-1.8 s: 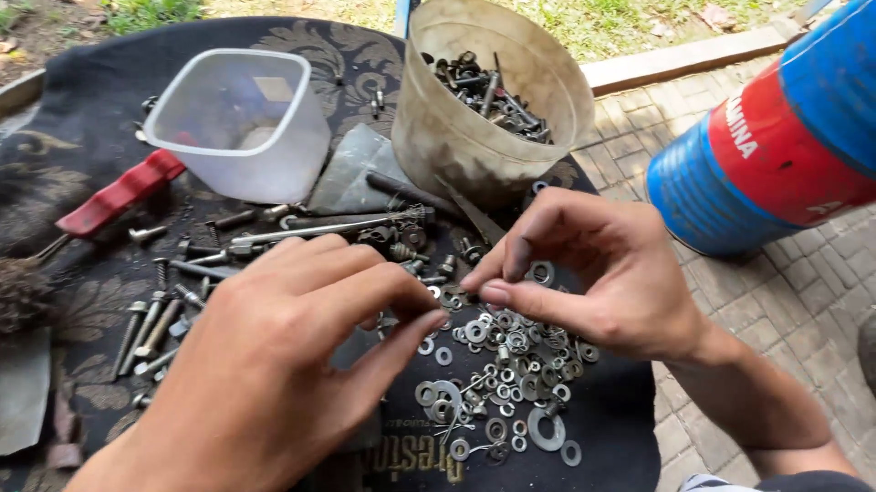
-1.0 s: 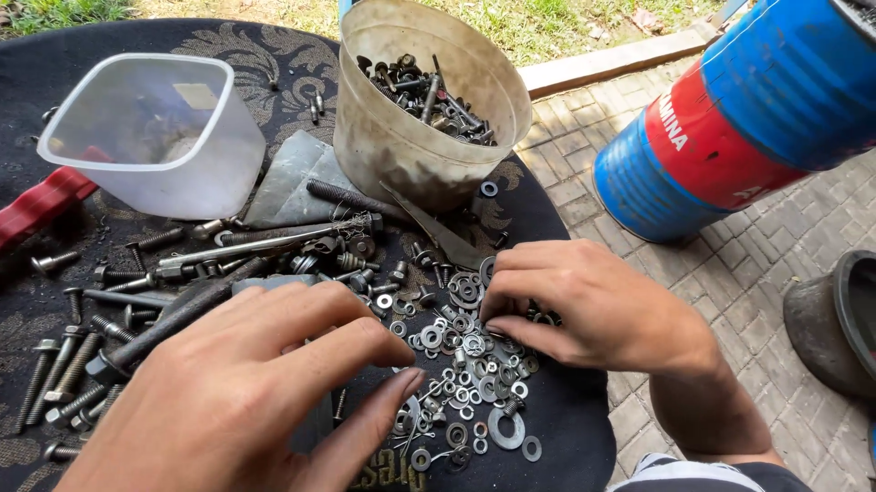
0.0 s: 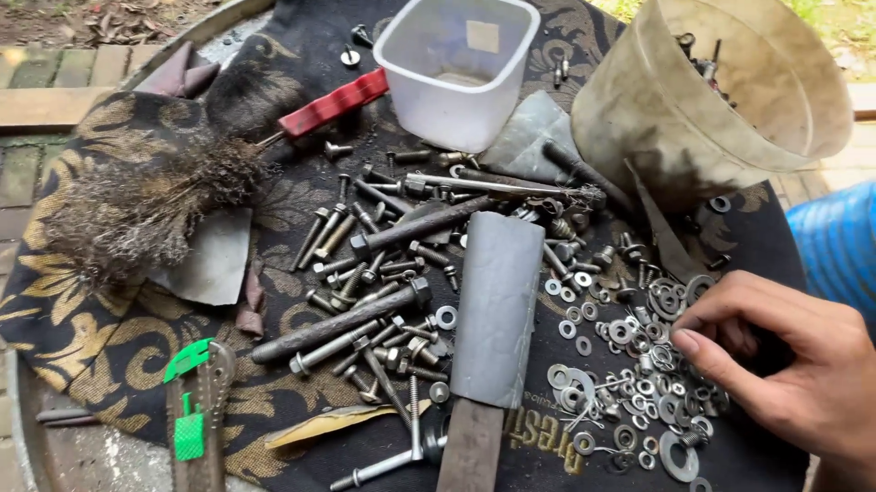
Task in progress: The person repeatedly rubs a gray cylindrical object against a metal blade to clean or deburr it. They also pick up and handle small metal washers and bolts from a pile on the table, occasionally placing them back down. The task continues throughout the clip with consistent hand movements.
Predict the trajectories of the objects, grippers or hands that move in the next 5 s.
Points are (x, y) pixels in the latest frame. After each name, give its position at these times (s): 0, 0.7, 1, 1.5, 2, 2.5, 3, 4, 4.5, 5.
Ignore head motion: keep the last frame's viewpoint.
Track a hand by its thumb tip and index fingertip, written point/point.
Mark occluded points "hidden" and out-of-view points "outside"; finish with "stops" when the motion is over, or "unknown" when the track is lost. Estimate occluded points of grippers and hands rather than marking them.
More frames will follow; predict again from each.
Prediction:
small metal nut: hidden hidden hidden hidden (666, 302) hidden hidden (729, 337) hidden hidden
left hand: (219, 198)/(220, 191) (436, 254)/(444, 233) (578, 296)/(592, 274) (677, 332)/(693, 293) (650, 315)/(668, 301) (673, 332)/(688, 315) (696, 335)/(694, 308) (712, 344)/(715, 314) (684, 310)/(685, 311) (596, 239)/(565, 235)
right hand: (675, 334)/(682, 343) (680, 353)/(679, 337) (688, 323)/(708, 322) (712, 289)/(675, 296) (718, 299)/(699, 295) (699, 303)/(694, 272) (652, 341)/(706, 302) (717, 330)/(674, 330) (714, 319)/(685, 305) (707, 314)/(687, 304)

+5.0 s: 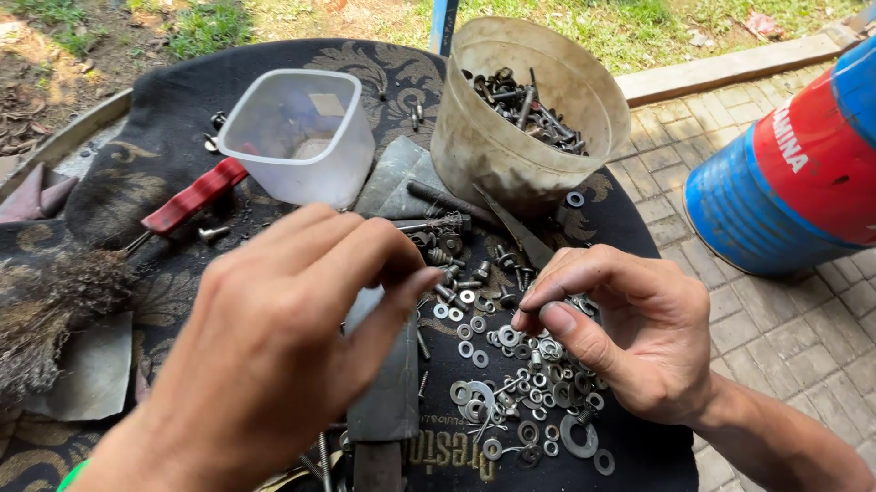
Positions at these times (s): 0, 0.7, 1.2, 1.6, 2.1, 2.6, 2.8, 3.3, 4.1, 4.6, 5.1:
left hand: (430, 276)/(402, 280) (339, 278)/(367, 282) (354, 241)/(274, 252) (383, 249)/(340, 254) (387, 270)/(359, 258) (385, 278)/(364, 255) (386, 270)/(362, 263) (397, 281)/(366, 278) (389, 277)/(375, 259) stops
right hand: (547, 313)/(534, 307) (552, 302)/(542, 291) (380, 307)/(368, 292) (370, 340)/(340, 330) (388, 362)/(338, 326) (363, 383)/(335, 358) (357, 310)/(363, 304) (362, 324)/(383, 317) (361, 321)/(406, 326) (377, 327)/(361, 310) (372, 324)/(360, 307)

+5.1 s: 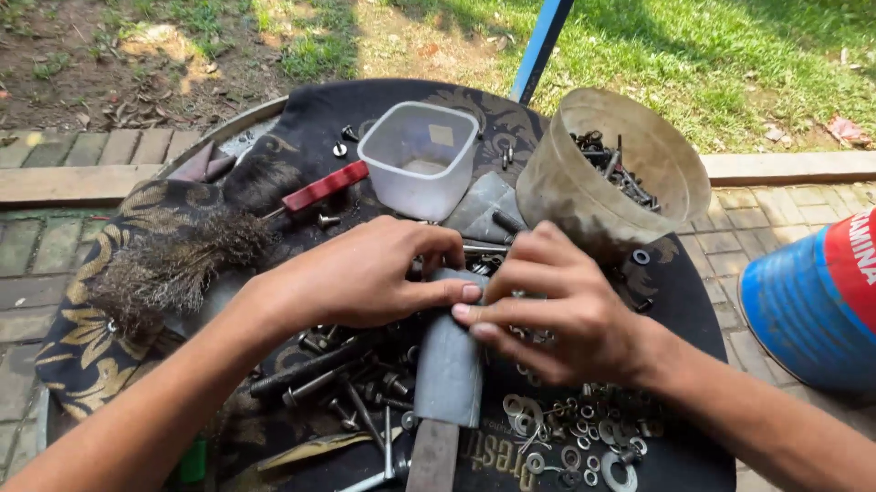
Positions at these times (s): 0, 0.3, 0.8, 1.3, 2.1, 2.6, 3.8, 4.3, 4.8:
left hand: (477, 297)/(457, 278) (475, 300)/(457, 276) (476, 293)/(454, 280) (473, 292)/(457, 276) (484, 299)/(456, 286) (484, 294)/(466, 277) (477, 283)/(453, 290) (482, 286)/(442, 291) (478, 292)/(451, 290)
right hand: (468, 331)/(459, 315) (474, 361)/(453, 339) (462, 341)/(457, 326) (475, 365)/(447, 320) (488, 427)/(452, 397) (475, 341)/(464, 330) (493, 412)/(449, 386) (471, 375)/(450, 356) (390, 423)/(420, 419)

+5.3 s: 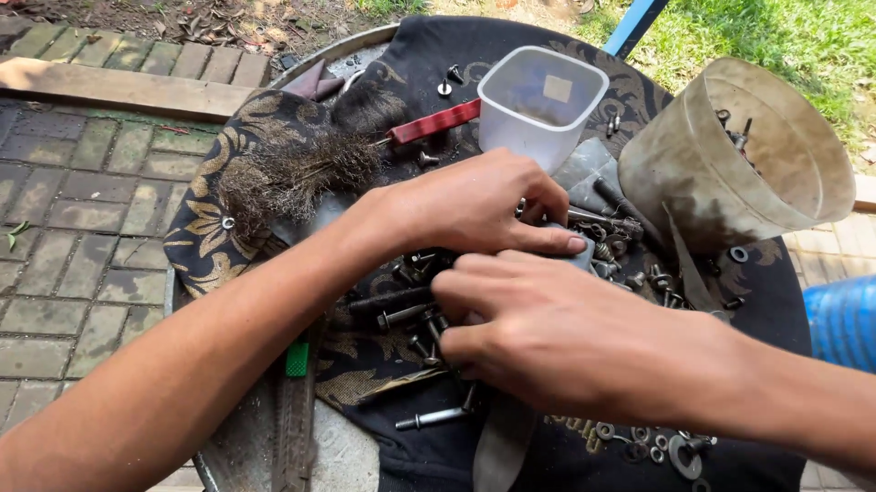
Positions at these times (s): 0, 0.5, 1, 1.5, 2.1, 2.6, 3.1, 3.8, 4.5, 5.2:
left hand: (585, 251)/(545, 246) (584, 250)/(549, 247) (584, 248)/(545, 247) (582, 250)/(536, 249) (577, 246)/(525, 242) (579, 252)/(530, 247) stops
right hand: (454, 368)/(496, 366) (584, 301)/(570, 286) (602, 323)/(565, 281) (571, 351)/(561, 323) (579, 295)/(567, 261) (578, 324)/(569, 301) (575, 418)/(566, 385) (583, 305)/(573, 275) (539, 426)/(548, 358) (563, 336)/(563, 306)

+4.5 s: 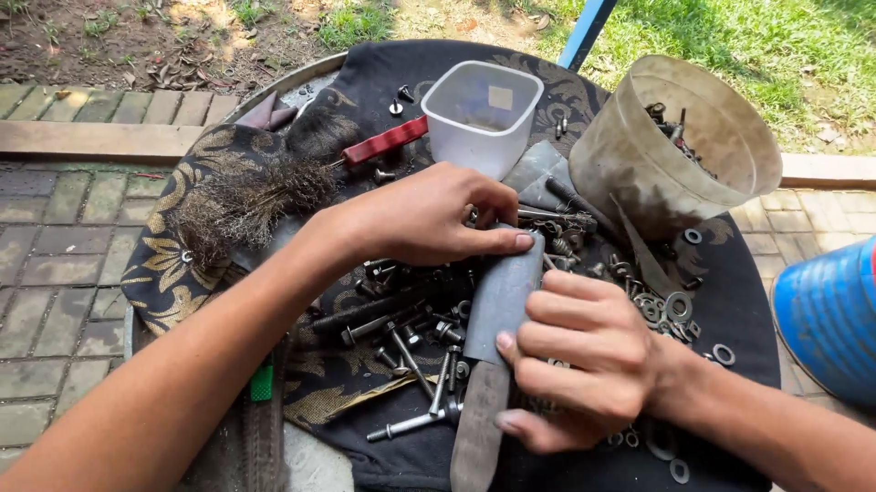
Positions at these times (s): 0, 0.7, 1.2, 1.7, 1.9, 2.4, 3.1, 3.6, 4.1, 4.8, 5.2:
left hand: (533, 247)/(489, 247) (534, 247)/(492, 245) (534, 248)/(491, 245) (534, 245)/(503, 244) (536, 245)/(498, 254) (533, 245)/(511, 246) (533, 242)/(513, 239) (535, 246)/(509, 240) (532, 246)/(509, 240) (524, 248)/(493, 241) (527, 249)/(487, 241)
right hand: (501, 423)/(510, 356) (519, 332)/(517, 303) (506, 435)/(504, 353) (517, 328)/(521, 286) (522, 318)/(518, 283) (511, 411)/(503, 345) (520, 380)/(526, 284) (526, 331)/(531, 259) (528, 312)/(532, 263) (565, 426)/(495, 352) (527, 326)/(529, 265)

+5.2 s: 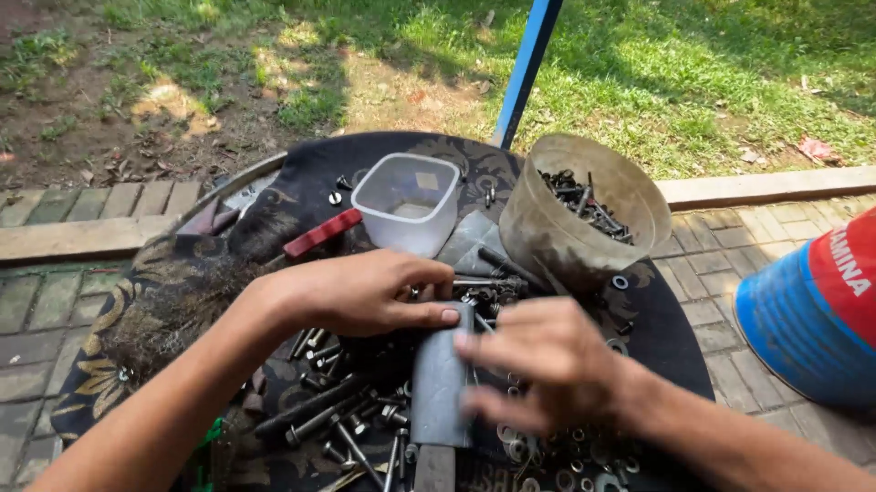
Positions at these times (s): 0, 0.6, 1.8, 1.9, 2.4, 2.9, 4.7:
left hand: (458, 321)/(424, 315) (462, 326)/(438, 321) (464, 323)/(433, 319) (463, 322)/(434, 318) (461, 319)/(431, 315) (463, 319)/(442, 314) (467, 328)/(446, 319)
right hand: (461, 399)/(454, 342) (461, 425)/(457, 356) (448, 438)/(464, 440) (460, 386)/(459, 348) (453, 412)/(439, 350) (454, 440)/(436, 368) outside/(435, 425)

